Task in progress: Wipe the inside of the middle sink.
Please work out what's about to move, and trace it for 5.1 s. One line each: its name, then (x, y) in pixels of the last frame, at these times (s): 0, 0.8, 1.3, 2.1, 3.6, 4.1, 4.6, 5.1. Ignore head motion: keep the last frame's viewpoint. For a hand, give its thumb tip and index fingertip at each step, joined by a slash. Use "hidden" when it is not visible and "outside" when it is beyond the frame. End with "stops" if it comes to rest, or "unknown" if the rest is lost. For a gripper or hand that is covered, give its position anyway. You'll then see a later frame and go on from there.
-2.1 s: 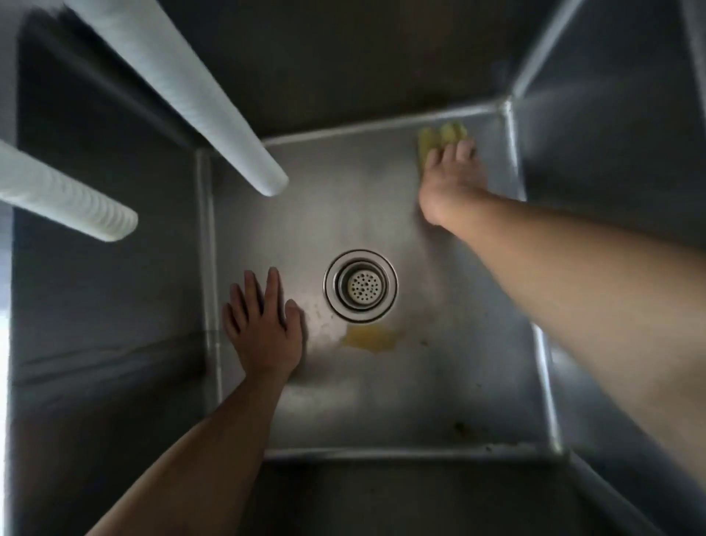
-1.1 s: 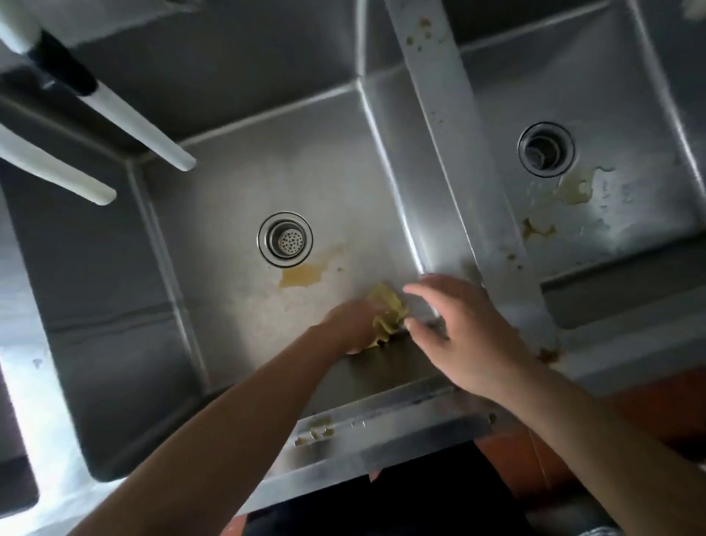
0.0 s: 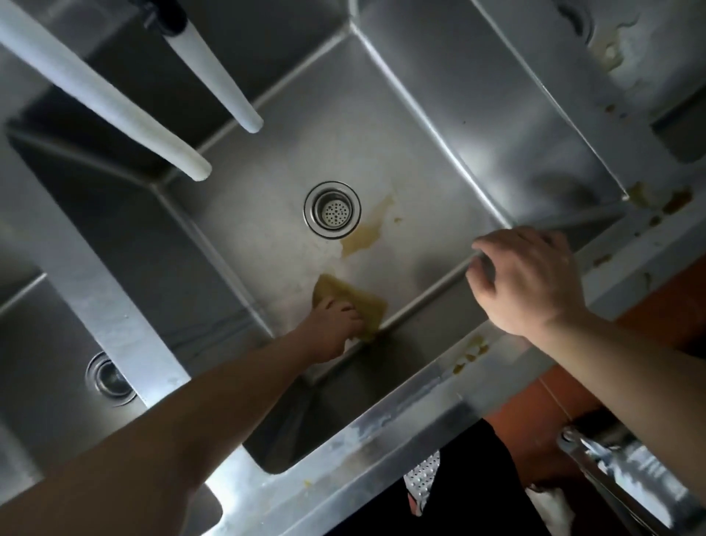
yellow knitted dishcloth: (350, 305) (339, 249) (352, 291) (339, 220) (354, 183) (483, 218) (434, 252) (348, 340)
left hand: (342, 335)/(360, 330) (351, 256)/(342, 251) (360, 296)/(353, 289) (332, 222)/(326, 224) (335, 164)/(347, 168) (483, 238)/(493, 227) (434, 283)/(450, 263) (340, 375)/(340, 350)
right hand: (480, 259)/(482, 257) (482, 258)/(487, 264) (480, 260)/(484, 265) (482, 265)/(489, 269) (478, 267)/(485, 271) (479, 256)/(480, 263) (475, 256)/(480, 257) (477, 253)/(483, 257)

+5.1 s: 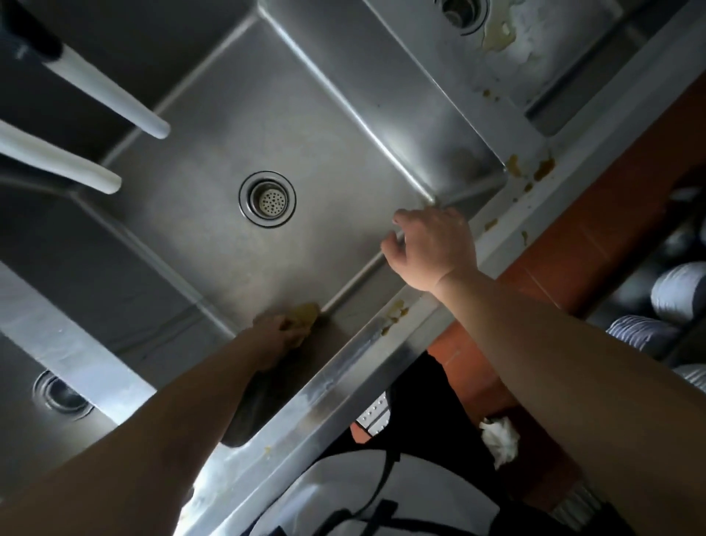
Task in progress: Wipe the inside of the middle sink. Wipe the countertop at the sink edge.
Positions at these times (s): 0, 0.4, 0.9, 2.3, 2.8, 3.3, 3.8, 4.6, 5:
yellow knitted dishcloth: (300, 320) (285, 332) (277, 347) (409, 412) (354, 501) (372, 446) (336, 464) (283, 443) (354, 370)
left hand: (296, 353)/(294, 331) (281, 354)/(288, 332) (278, 342)/(267, 338) (363, 460)/(356, 408) outside (326, 476)/(325, 457) (294, 512)/(293, 492) (356, 421)/(271, 411) (433, 341)/(336, 340)
right hand: (391, 230)/(401, 232) (394, 229)/(402, 232) (391, 231)/(398, 227) (457, 422)/(427, 370) (425, 454)/(388, 471) (409, 425)/(388, 398) (371, 429)/(352, 434) (489, 307)/(472, 273) (525, 296)/(503, 256)

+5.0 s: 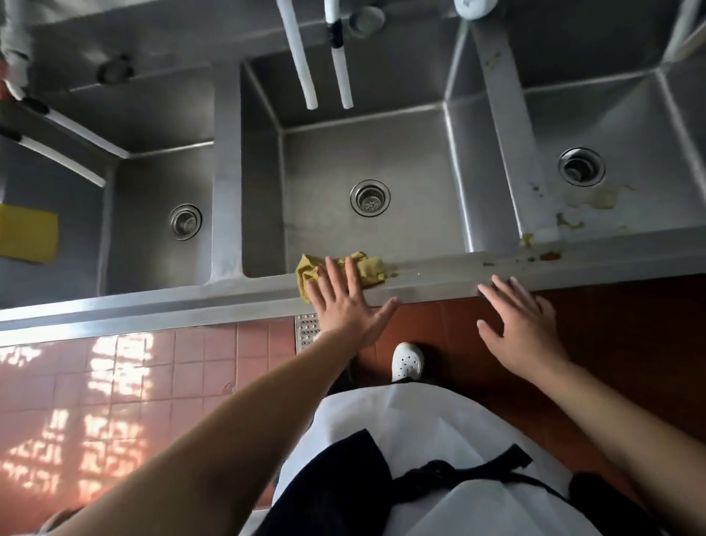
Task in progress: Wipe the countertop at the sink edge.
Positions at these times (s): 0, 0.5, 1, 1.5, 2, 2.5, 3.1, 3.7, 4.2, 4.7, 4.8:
yellow knitted dishcloth: (340, 275) (403, 275) (199, 294) (146, 297) (336, 278) (449, 272) (591, 239) (546, 249) (533, 223) (494, 108) (486, 80)
left hand: (397, 295)/(344, 255) (428, 309)/(408, 271) (221, 311)/(205, 287) (178, 311)/(160, 288) (346, 318)/(353, 276) (458, 319)/(470, 274) (617, 269)/(609, 236) (493, 250)/(520, 242) (471, 245)/(456, 229) (492, 198)/(462, 184) (505, 179)/(478, 172)
right hand: (481, 322)/(483, 286) (454, 325)/(450, 289) (332, 320)/(322, 289) (328, 311)/(326, 284) (392, 321)/(406, 296) (508, 313)/(513, 290) (621, 310)/(619, 283) (516, 277)/(520, 234) (510, 247)/(514, 215) (488, 130)/(480, 107) (480, 98)/(472, 80)

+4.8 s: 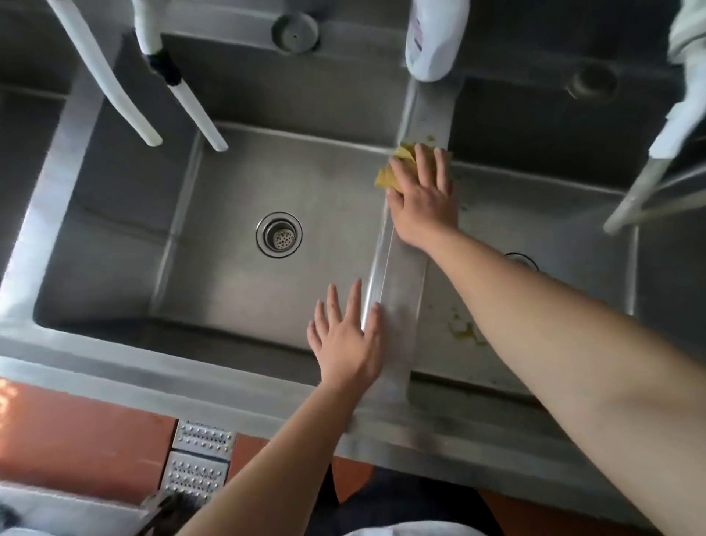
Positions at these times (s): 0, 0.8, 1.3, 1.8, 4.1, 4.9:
yellow knitted dishcloth: (408, 166) (411, 169) (410, 166) (458, 293) (327, 93) (334, 129)
left hand: (374, 305)/(357, 278) (384, 307)/(364, 292) (384, 307)/(364, 294) (380, 304)/(353, 279) (336, 97)/(321, 86) (320, 111)/(328, 111)
right hand: (393, 187)/(395, 157) (403, 192)/(404, 157) (401, 200)/(397, 169) (466, 269)/(458, 260) (372, 181)/(397, 146) (374, 186)/(396, 148)

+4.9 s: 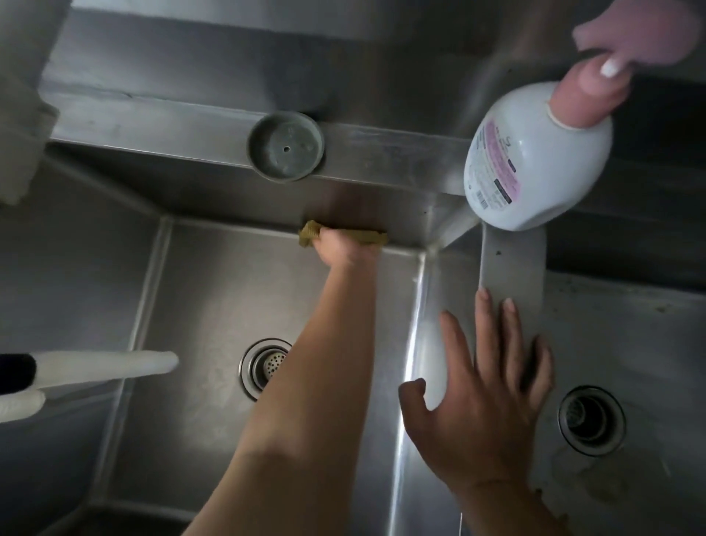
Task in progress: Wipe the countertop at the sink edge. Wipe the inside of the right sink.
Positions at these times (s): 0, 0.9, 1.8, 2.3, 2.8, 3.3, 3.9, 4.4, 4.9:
yellow knitted dishcloth: (342, 234) (365, 249) (411, 249) (387, 275) outside outside outside outside outside
left hand: (322, 216)/(333, 208) (341, 253)/(364, 242) (397, 245)/(406, 244) (355, 275)/(365, 247) outside/(326, 534) outside outside outside outside
right hand: (421, 382)/(450, 315) (422, 383)/(455, 316) (425, 381)/(457, 315) (420, 378)/(453, 315) (449, 464)/(453, 397) outside outside outside outside

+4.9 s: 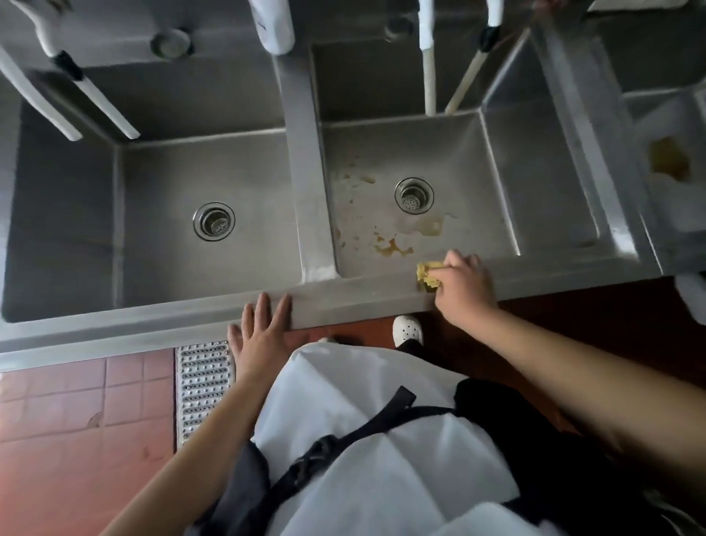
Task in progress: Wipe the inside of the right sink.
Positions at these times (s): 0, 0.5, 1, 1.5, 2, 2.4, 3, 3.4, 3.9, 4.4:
yellow knitted dishcloth: (430, 275) (324, 295) (375, 272) (394, 263) (551, 246) (557, 215) (465, 196) (469, 170) (457, 173) (431, 185)
left hand: (316, 332)/(286, 294) (296, 349)/(285, 299) (298, 323)/(293, 295) (356, 299)/(336, 257) (436, 257)/(429, 232) (453, 236)/(454, 225) (443, 200)/(435, 183) (436, 166)/(438, 156) (420, 167)/(425, 161) (415, 164)/(430, 148)
right hand: (443, 291)/(431, 285) (348, 299)/(331, 303) (390, 268)/(365, 270) (412, 256)/(391, 266) (565, 241)/(545, 250) (558, 211)/(544, 201) (491, 200)/(478, 185) (502, 163)/(495, 151) (489, 175)/(489, 159) (448, 187)/(441, 172)

